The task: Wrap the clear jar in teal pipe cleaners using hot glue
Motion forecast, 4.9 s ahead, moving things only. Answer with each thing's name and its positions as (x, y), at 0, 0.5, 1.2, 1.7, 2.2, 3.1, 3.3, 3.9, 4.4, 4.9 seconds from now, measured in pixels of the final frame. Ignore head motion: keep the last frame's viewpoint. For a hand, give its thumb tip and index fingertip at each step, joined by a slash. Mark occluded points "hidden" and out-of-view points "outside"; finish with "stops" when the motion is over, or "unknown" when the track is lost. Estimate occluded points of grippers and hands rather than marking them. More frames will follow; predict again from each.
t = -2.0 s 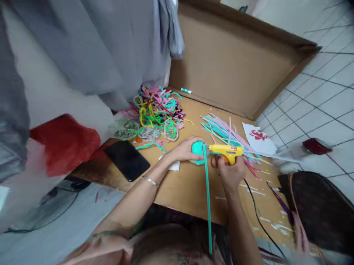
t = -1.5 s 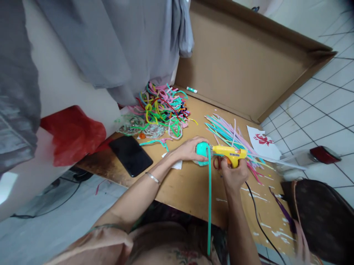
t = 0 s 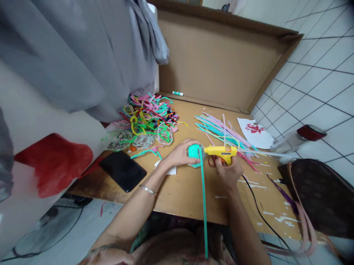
yellow hot glue gun: (222, 152) (223, 152) (223, 153) (223, 154) (223, 153) (223, 153) (224, 153) (223, 153) (224, 152) (234, 159)
right hand: (219, 157)/(224, 156) (220, 158)/(225, 156) (220, 157)/(224, 156) (220, 158)/(224, 156) (221, 158)/(224, 156) (221, 158)/(224, 156) (221, 158)/(224, 157) (221, 157)/(224, 157) (219, 157)/(224, 159) (231, 164)/(234, 171)

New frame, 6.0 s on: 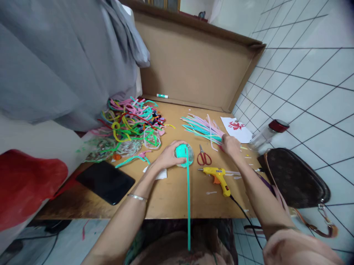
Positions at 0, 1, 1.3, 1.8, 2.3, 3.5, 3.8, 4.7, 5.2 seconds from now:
yellow hot glue gun: (218, 176) (218, 176) (213, 174) (215, 157) (201, 148) (210, 154) (217, 158) stops
bunch of straight pink and teal pipe cleaners: (208, 130) (220, 130) (223, 133) stops
long teal pipe cleaner: (189, 199) (197, 195) (190, 194) (190, 195) (189, 193) (190, 194) (191, 196) (212, 197) (214, 203)
right hand: (224, 141)/(223, 141) (217, 136)/(227, 133) (213, 178)/(218, 175) (219, 167)/(220, 157) (205, 154)/(209, 148) (211, 164)/(213, 155) (203, 152)/(199, 148) (193, 155)/(192, 150) (193, 153)/(191, 152)

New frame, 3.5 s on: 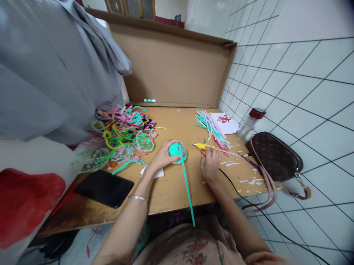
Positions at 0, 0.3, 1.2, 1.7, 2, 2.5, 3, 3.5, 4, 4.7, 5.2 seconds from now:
long teal pipe cleaner: (188, 185) (188, 187) (206, 183) (208, 187) (209, 188) (209, 188) (215, 186) (221, 181) (226, 176) stops
left hand: (178, 157)/(178, 143) (179, 156)/(179, 142) (182, 156)/(181, 142) (182, 156)/(182, 142) (182, 157)/(182, 143) (183, 157)/(182, 142) (183, 157)/(182, 142) (184, 158)/(182, 140) (185, 158)/(183, 144) (179, 146)/(182, 144) (179, 147)/(182, 144)
right hand: (203, 155)/(204, 147) (193, 146)/(190, 143) (185, 150)/(183, 145) (184, 148)/(182, 147) (184, 148)/(181, 148) (184, 150)/(181, 149) (184, 148)/(182, 149) (186, 147)/(184, 149) stops

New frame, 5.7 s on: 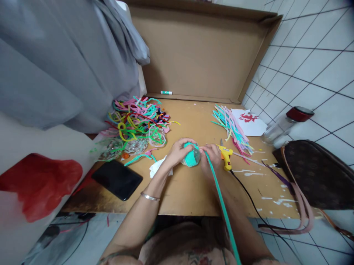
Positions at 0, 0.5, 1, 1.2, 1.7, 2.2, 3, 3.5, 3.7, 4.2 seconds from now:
long teal pipe cleaner: (222, 203) (225, 204) (213, 204) (218, 204) (226, 204) (225, 205) (215, 206) (214, 208) stops
right hand: (202, 149)/(198, 149) (201, 149)/(197, 150) (198, 151)/(195, 152) (199, 151)/(195, 151) (198, 152)/(195, 151) (197, 153)/(194, 152) (198, 155)/(195, 154) (197, 156)/(195, 155) (197, 156)/(194, 155) (200, 157)/(195, 154)

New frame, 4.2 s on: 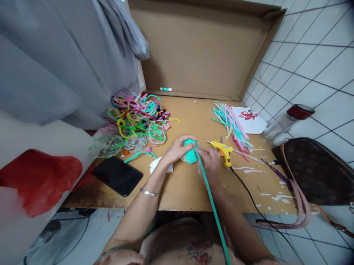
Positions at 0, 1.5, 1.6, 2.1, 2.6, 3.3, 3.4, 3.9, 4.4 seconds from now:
long teal pipe cleaner: (213, 204) (211, 209) (203, 196) (195, 195) (214, 213) (196, 192) (200, 189) stops
right hand: (201, 154)/(196, 151) (197, 149)/(199, 153) (197, 148)/(198, 153) (198, 150)/(198, 155) (198, 158)/(195, 156) (205, 147)/(200, 146) (206, 144)/(201, 140) (201, 144)/(199, 136) (200, 146)/(193, 142)

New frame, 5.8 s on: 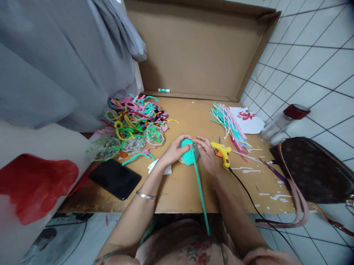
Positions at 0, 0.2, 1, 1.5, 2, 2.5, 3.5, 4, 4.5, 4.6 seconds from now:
long teal pipe cleaner: (201, 189) (201, 190) (201, 189) (202, 190) (202, 191) (201, 191) (204, 204) (206, 195) (230, 187) (229, 186)
left hand: (191, 146)/(192, 141) (191, 146)/(191, 140) (192, 145)/(191, 139) (193, 147)/(191, 140) (192, 148)/(192, 143) (191, 149)/(193, 146) (190, 162)/(194, 140) stops
right hand: (199, 144)/(192, 141) (203, 144)/(197, 136) (200, 144)/(192, 140) (199, 144)/(192, 142) (202, 145)/(194, 143) (202, 145)/(193, 144) (202, 148)/(195, 143) (198, 152)/(197, 143) (199, 155)/(196, 154) (198, 154)/(196, 153)

